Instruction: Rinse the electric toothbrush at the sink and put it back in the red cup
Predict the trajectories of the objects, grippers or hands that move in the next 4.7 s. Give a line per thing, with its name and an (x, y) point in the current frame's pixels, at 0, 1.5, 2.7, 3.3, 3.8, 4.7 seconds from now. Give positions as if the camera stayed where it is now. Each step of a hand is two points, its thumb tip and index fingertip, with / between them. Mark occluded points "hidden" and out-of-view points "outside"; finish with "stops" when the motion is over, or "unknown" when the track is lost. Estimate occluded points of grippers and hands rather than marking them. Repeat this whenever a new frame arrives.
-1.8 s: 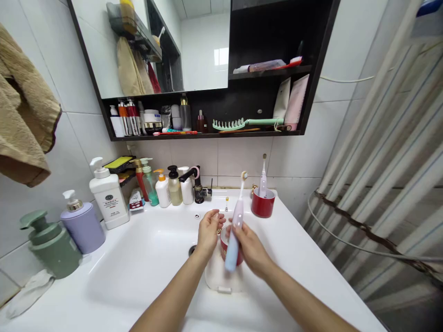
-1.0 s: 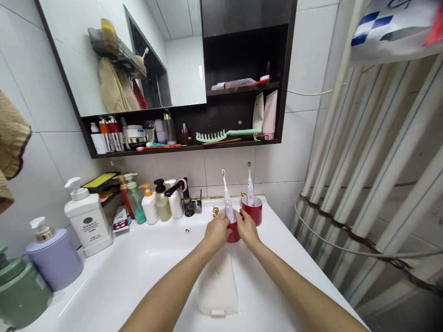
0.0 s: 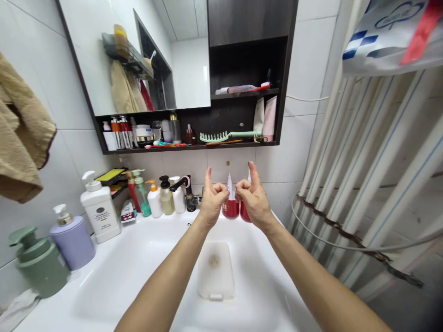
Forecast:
pink electric toothbrush with cartoon print: (249, 178) (245, 228) (211, 247) (209, 251) (209, 251) (219, 243)
red cup with gold handle: (246, 211) (238, 256) (222, 250) stops
white toothbrush head: hidden (250, 197) (187, 213) (186, 218) (186, 218) (211, 212)
left hand: (230, 192)/(209, 171) (240, 233)/(235, 221) (195, 220)/(197, 221) (194, 224)/(195, 226) (194, 225)/(195, 226) (209, 211)/(207, 213)
right hand: (237, 190)/(249, 166) (239, 251)/(237, 250) (213, 261)/(213, 264) (213, 262)/(213, 269) (213, 264)/(214, 268) (223, 251)/(220, 257)

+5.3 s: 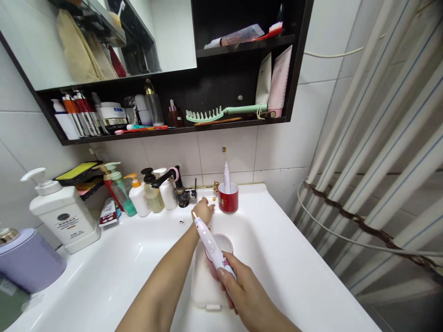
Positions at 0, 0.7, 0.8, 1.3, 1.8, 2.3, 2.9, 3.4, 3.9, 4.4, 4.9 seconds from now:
pink-and-blue electric toothbrush: (227, 180) (227, 180) (227, 180) (227, 180) (227, 180) (227, 180) (227, 180) (227, 180) (227, 180) (227, 180) (216, 221)
pink electric toothbrush with cartoon print: (215, 255) (203, 270) (206, 267) (208, 267) (209, 267) (208, 270) (217, 265) (216, 241) (256, 195) (251, 180) (247, 183)
red cup with gold handle: (228, 198) (228, 198) (228, 198) (228, 198) (228, 198) (228, 198) (228, 198) (228, 198) (228, 198) (228, 198) (221, 249)
red cup with gold handle: (220, 255) (220, 255) (220, 255) (220, 255) (220, 255) (220, 255) (220, 255) (222, 272) (259, 226) (252, 203) (251, 204)
white toothbrush head: (225, 155) (225, 155) (225, 155) (225, 155) (225, 155) (225, 155) (225, 155) (225, 155) (225, 155) (225, 155) (212, 185)
white toothbrush head: (213, 201) (174, 216) (177, 216) (177, 217) (183, 218) (182, 215) (208, 203) (212, 210) (256, 161) (249, 155) (245, 156)
left hand: (209, 202)/(206, 206) (181, 221)/(180, 224) (183, 220)/(182, 224) (185, 221)/(184, 226) (193, 223)/(195, 230) (193, 222)/(195, 228) (205, 220)/(208, 221) (215, 274)/(222, 272) (255, 226)/(262, 228) (242, 199)/(245, 193) (219, 249)/(223, 248)
right hand: (218, 267)/(213, 264) (209, 287)/(204, 281) (209, 284)/(205, 279) (210, 282)/(207, 279) (210, 282)/(208, 275) (209, 277)/(210, 290) (210, 251)/(209, 258) (212, 235)/(213, 237) (252, 194)/(252, 199) (251, 180)/(251, 179) (226, 230)/(226, 221)

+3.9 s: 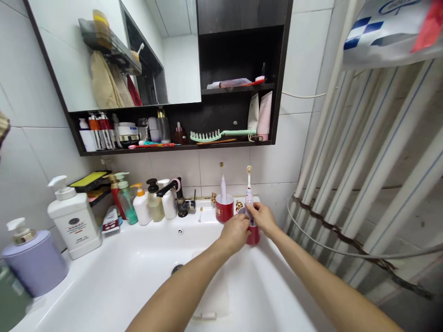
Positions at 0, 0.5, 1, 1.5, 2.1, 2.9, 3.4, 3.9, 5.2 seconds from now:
pink-and-blue electric toothbrush: (224, 192) (224, 192) (214, 229) (207, 240) (213, 249) (201, 266) (200, 266) (199, 270) (206, 256)
pink electric toothbrush with cartoon print: (249, 205) (245, 192) stops
red cup with gold handle: (224, 208) (225, 208) (218, 254) (214, 267) (211, 257) stops
red cup with gold handle: (251, 232) (246, 213) stops
white toothbrush head: (222, 170) (222, 170) (210, 196) (200, 207) (198, 193) (176, 228) (174, 229) (174, 230) hidden
white toothbrush head: (249, 175) (244, 170) stops
left hand: (248, 232)/(253, 234) (237, 209)/(240, 203) (216, 254)/(220, 253) (205, 257)/(207, 246) (183, 233)/(188, 231) (184, 234)/(186, 238) (182, 235)/(185, 238) (181, 235)/(183, 238) (205, 215)/(203, 213)
right hand: (246, 203)/(246, 209) (245, 191)/(245, 191) (223, 236)/(223, 229) (212, 242)/(214, 232) (204, 239)/(202, 241) (200, 276)/(195, 273) (198, 277)/(194, 266) (198, 277)/(195, 280) (212, 265)/(206, 264)

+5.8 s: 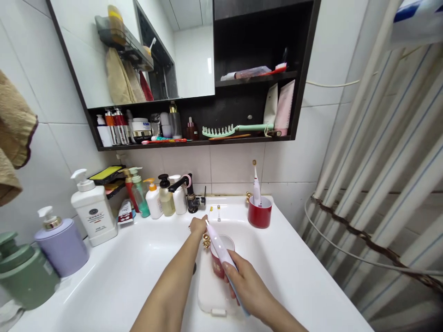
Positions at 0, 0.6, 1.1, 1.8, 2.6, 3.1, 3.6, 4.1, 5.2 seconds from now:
pink-and-blue electric toothbrush: (224, 255) (217, 263) (227, 257) (242, 251) (219, 270) (220, 269) (225, 274) (224, 272) (227, 234)
red cup with gold handle: (223, 256) (223, 256) (219, 269) (232, 264) (225, 254) (225, 254) (225, 254) (225, 254) (229, 263)
white toothbrush head: (210, 211) (192, 227) (201, 220) (232, 217) (193, 214) (198, 214) (205, 215) (204, 213) (226, 196)
left hand: (207, 216)/(205, 221) (195, 223)/(195, 225) (204, 232)/(206, 232) (232, 230)/(234, 232) (199, 222)/(199, 224) (206, 225)/(208, 229) (213, 228)/(215, 231) (213, 223)/(214, 230) (221, 258)/(227, 258)
right hand: (224, 261)/(218, 260) (221, 272)/(214, 268) (226, 258)/(221, 255) (241, 245)/(237, 247) (215, 270)/(211, 263) (215, 270)/(212, 266) (218, 264)/(213, 266) (216, 266)/(215, 267) (224, 230)/(223, 234)

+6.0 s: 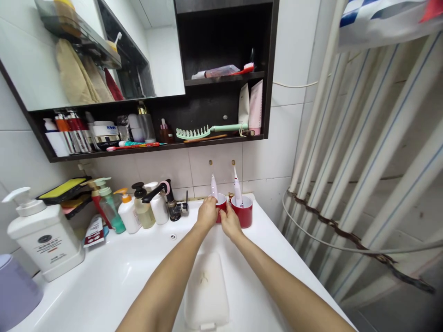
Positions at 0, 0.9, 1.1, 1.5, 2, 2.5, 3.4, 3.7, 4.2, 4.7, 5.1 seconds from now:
pink electric toothbrush with cartoon print: (238, 193) (238, 193) (238, 193) (238, 191) (235, 218) (204, 248) (198, 279) (197, 278) (194, 285) (198, 270) (201, 270)
red cup with gold handle: (242, 212) (242, 212) (242, 212) (240, 207) (234, 245) (206, 275) (209, 263) stops
white toothbrush head: (235, 168) (235, 168) (235, 168) (235, 168) (232, 183) (197, 210) (172, 225) (168, 229) (166, 231) (186, 217) (191, 215)
left hand: (216, 209)/(220, 204) (206, 212)/(230, 247) (212, 213)/(236, 246) (226, 233)/(231, 246) (222, 232)/(218, 225) (199, 231)/(200, 226) (181, 236)/(182, 237) (179, 238)/(179, 239) (172, 238)/(171, 240) (189, 226)/(187, 227) (195, 220)/(193, 219)

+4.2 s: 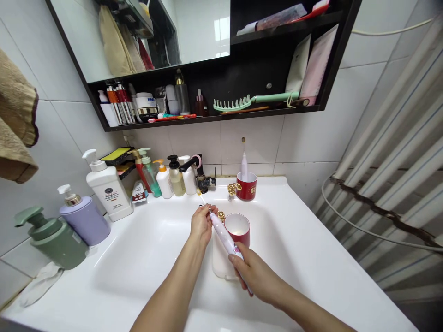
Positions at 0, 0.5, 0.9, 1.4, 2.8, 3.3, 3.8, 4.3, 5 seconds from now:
pink-and-blue electric toothbrush: (244, 170) (244, 170) (244, 170) (244, 170) (244, 170) (253, 160) (251, 164) (254, 167) (254, 167)
pink electric toothbrush with cartoon print: (227, 243) (235, 231) (238, 229) (243, 224) (265, 212) (265, 211) (259, 213) (264, 214) (233, 253)
white toothbrush head: hidden hidden hidden hidden hidden hidden (232, 186) (221, 192) (204, 200)
white toothbrush head: (244, 145) (244, 145) (244, 145) (244, 145) (244, 145) (253, 142) (251, 143) (256, 143) (256, 143)
white toothbrush head: (201, 197) (217, 190) (220, 189) hidden hidden hidden (226, 190) stops
left hand: (206, 204)/(206, 205) (219, 198)/(217, 198) (224, 194)/(222, 192) (231, 180)/(234, 176) (261, 162)/(251, 164) (258, 165)/(253, 169) (252, 172)/(248, 169) (233, 193)/(230, 190) (210, 201)/(210, 206)
right hand: (231, 256)/(233, 265) (238, 244)/(233, 245) (239, 243)/(233, 242) (242, 237)/(236, 236) (261, 223)/(253, 214) (260, 224)/(252, 214) (257, 226)/(250, 216) (261, 220)/(259, 229) (237, 257)/(238, 269)

